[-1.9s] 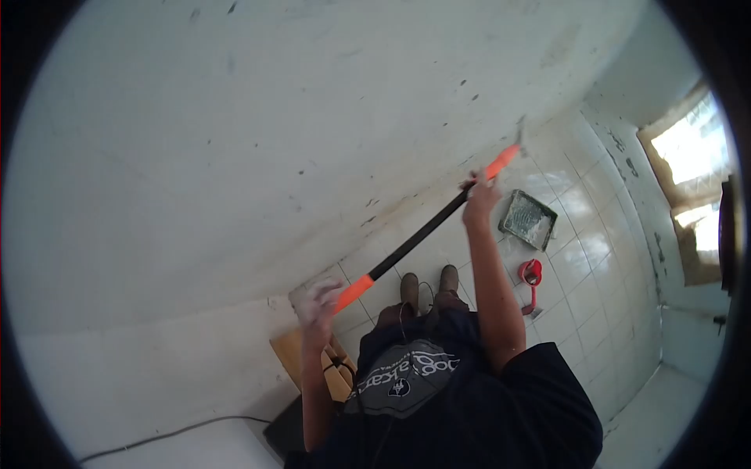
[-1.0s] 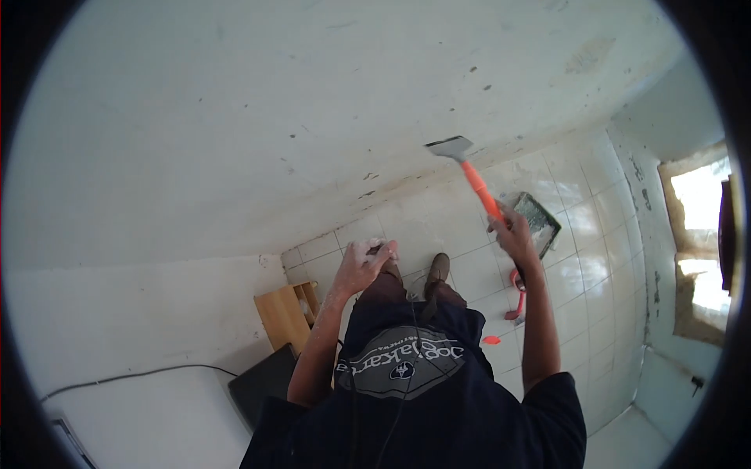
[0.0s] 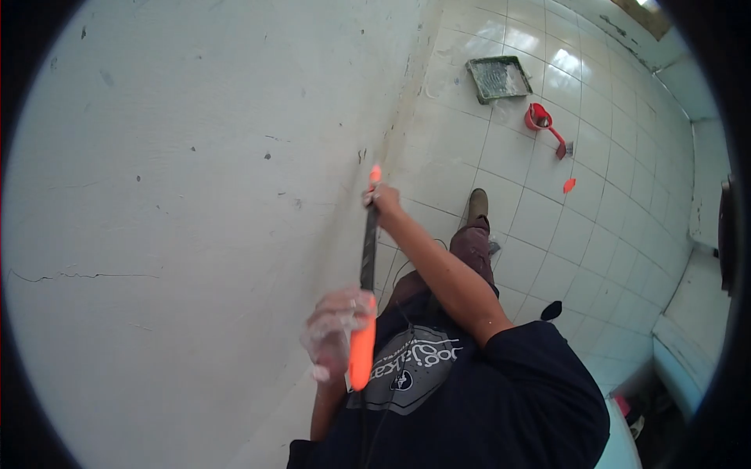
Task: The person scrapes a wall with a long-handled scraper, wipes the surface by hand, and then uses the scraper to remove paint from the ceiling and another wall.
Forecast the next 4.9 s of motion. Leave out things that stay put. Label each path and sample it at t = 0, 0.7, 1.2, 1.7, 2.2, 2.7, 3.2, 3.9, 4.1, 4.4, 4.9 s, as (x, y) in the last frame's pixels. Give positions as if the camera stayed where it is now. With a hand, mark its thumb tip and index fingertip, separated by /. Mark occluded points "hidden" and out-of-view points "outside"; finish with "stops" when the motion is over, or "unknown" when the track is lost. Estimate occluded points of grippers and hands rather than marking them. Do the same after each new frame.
long-handled orange and black scraper: (371, 237) (374, 247) (377, 244) (368, 246) (363, 243) (364, 238) (368, 242) (383, 227) (383, 225) (381, 224) (372, 233)
left hand: (315, 377)/(361, 311) (382, 366)/(407, 347) (383, 340)/(413, 334) (349, 356)/(389, 343) (334, 362)/(378, 347) (331, 351)/(376, 342) (332, 351)/(376, 341) (405, 322)/(422, 327) (401, 319)/(422, 323) (391, 311)/(414, 318) (354, 345)/(400, 340)
right hand: (371, 183)/(370, 183) (358, 199)/(359, 200) (357, 201)/(358, 205) (358, 198)/(356, 202) (355, 194)/(353, 197) (357, 190)/(355, 193) (359, 193)/(358, 197) (366, 187)/(365, 192) (365, 184)/(364, 190) (362, 185)/(362, 191) (358, 190)/(359, 197)

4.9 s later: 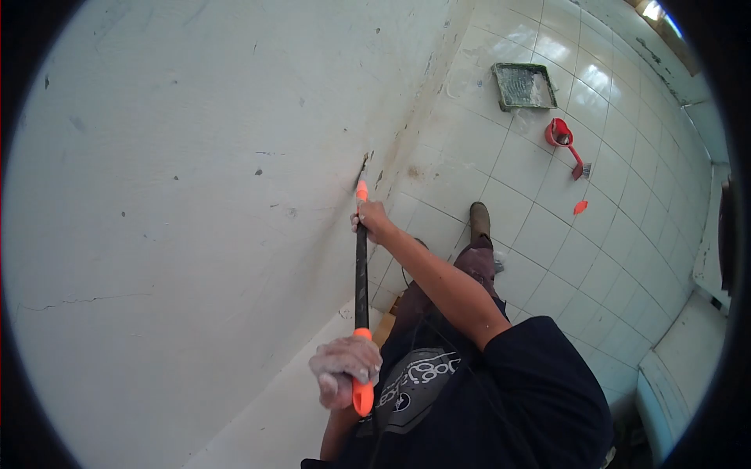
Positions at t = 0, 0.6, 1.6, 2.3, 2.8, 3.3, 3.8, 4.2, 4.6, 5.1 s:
long-handled orange and black scraper: (361, 257) (355, 265) (473, 214) (551, 221) (566, 281) (560, 271) (571, 256) (591, 254) (582, 266) (521, 181)
left hand: (319, 387)/(366, 380) (308, 410)/(358, 398) (317, 291)/(338, 292) (350, 178)/(365, 153) (362, 178)/(369, 158) (360, 204)/(360, 190) (356, 181)/(366, 162) (368, 188)/(368, 170) (359, 207)/(361, 201) (381, 214)/(374, 196)
right hand: (357, 199)/(358, 206) (354, 200)/(353, 206) (420, 177)/(422, 182) (575, 178)/(564, 173) (595, 252)/(586, 246) (586, 236)/(577, 231) (593, 238)/(590, 240) (596, 251)/(598, 253) (590, 237)/(591, 235) (513, 153)/(511, 145)

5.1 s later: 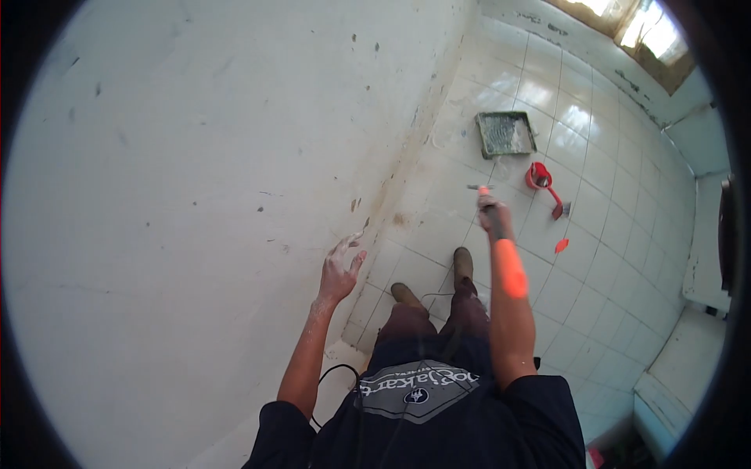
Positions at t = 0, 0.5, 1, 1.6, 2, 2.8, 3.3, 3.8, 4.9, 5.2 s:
long-handled orange and black scraper: (495, 223) (328, 254) (273, 318) (255, 353) (268, 331) (277, 309) (332, 228) (276, 278) (323, 230) (361, 203)
left hand: (364, 252)/(358, 236) (263, 433)/(257, 374) outside/(265, 465) outside outside/(268, 462) outside (316, 419)/(321, 407) (232, 456)/(248, 448) (289, 457)/(303, 437) (350, 374)/(354, 369)
right hand: (487, 197)/(485, 191) (343, 202)/(343, 205) (299, 224)/(296, 228) (265, 267)/(265, 266) (279, 243)/(282, 248) (288, 215)/(293, 222) (340, 150)/(347, 158) (287, 205)/(296, 206) (330, 173)/(332, 179) (356, 151)/(358, 155)

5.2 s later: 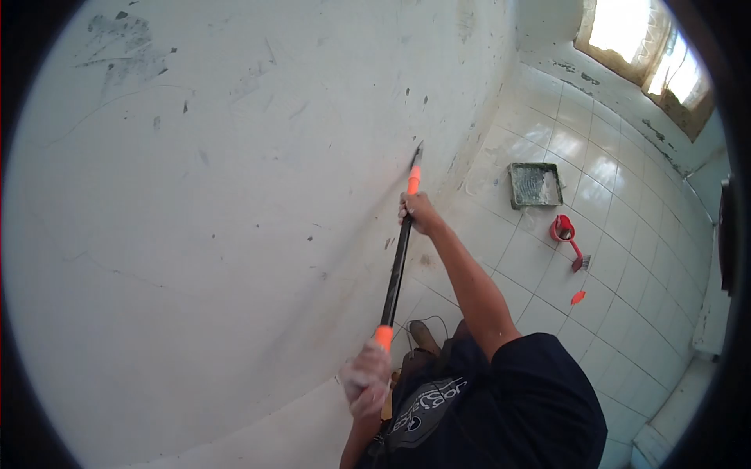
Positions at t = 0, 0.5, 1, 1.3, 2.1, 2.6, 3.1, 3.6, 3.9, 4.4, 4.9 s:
long-handled orange and black scraper: (401, 246) (395, 259) (406, 245) (406, 251) (276, 330) (370, 217) (354, 223) (368, 192) (428, 166) (447, 152) (411, 205)
left hand: (375, 388)/(378, 385) (370, 414)/(377, 408) (391, 387)/(393, 384) (401, 396)/(394, 397) outside (306, 411)/(312, 410) (288, 440)/(298, 431) (328, 453)/(329, 442) (430, 418)/(414, 420) (472, 407)/(449, 408) outside/(407, 463)
right hand: (399, 197)/(400, 201) (391, 208)/(393, 213) (400, 203)/(402, 207) (399, 206)/(401, 210) (282, 268)/(293, 260) (377, 162)/(378, 159) (365, 156)/(367, 164) (373, 121)/(377, 132) (402, 101)/(407, 109) (411, 93)/(418, 102) (386, 121)/(392, 128)

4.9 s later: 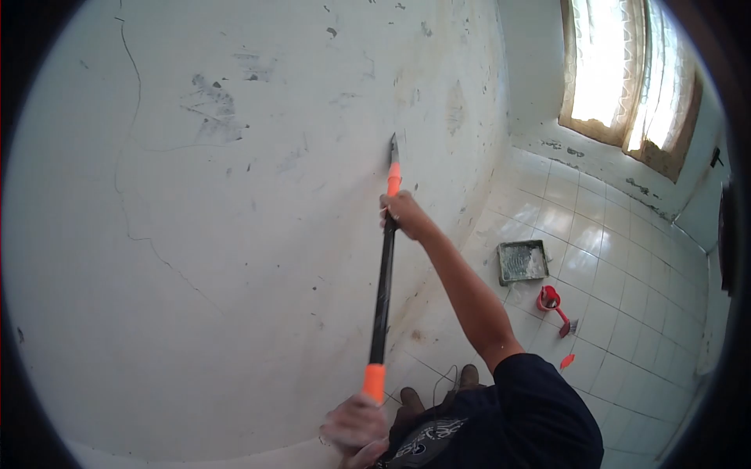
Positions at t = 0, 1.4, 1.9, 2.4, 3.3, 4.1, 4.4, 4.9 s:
long-handled orange and black scraper: (387, 252) (330, 296) (344, 279) (331, 295) (435, 329) (400, 361) (414, 319) (436, 262)
left hand: (378, 444)/(375, 442) (285, 450)/(293, 449) (282, 446)/(290, 445) (263, 459)/(275, 456) (351, 395)/(360, 385) (369, 322)/(391, 319) (354, 283)/(380, 265) (362, 251)/(375, 229)
right hand: (379, 201)/(383, 206) (348, 235)/(350, 241) (358, 227)/(360, 235) (348, 236)/(351, 244) (408, 271)/(416, 250) (406, 381)/(426, 355) (458, 379)/(465, 370) (531, 296)/(538, 298)

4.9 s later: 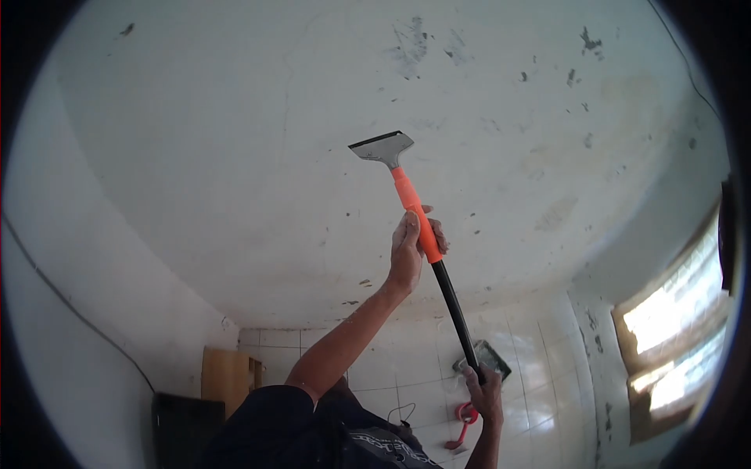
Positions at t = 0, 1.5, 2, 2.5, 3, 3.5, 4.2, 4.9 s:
long-handled orange and black scraper: (440, 271) (413, 215) (425, 227) (398, 181) (422, 230) (417, 226) (422, 219) (416, 199)
left hand: (410, 210)/(430, 209) (385, 150)/(401, 169) (402, 173)/(417, 188) (368, 115)/(386, 136) (400, 172)/(414, 188) (395, 166)/(409, 183) (396, 156)/(411, 174) (386, 133)/(401, 153)
right hand: (467, 368)/(470, 377) (459, 311)/(461, 327) (466, 310)/(469, 323) (447, 279)/(453, 291) (457, 311)/(460, 322) (447, 298)/(450, 308) (457, 296)/(460, 305) (456, 285)/(462, 295)

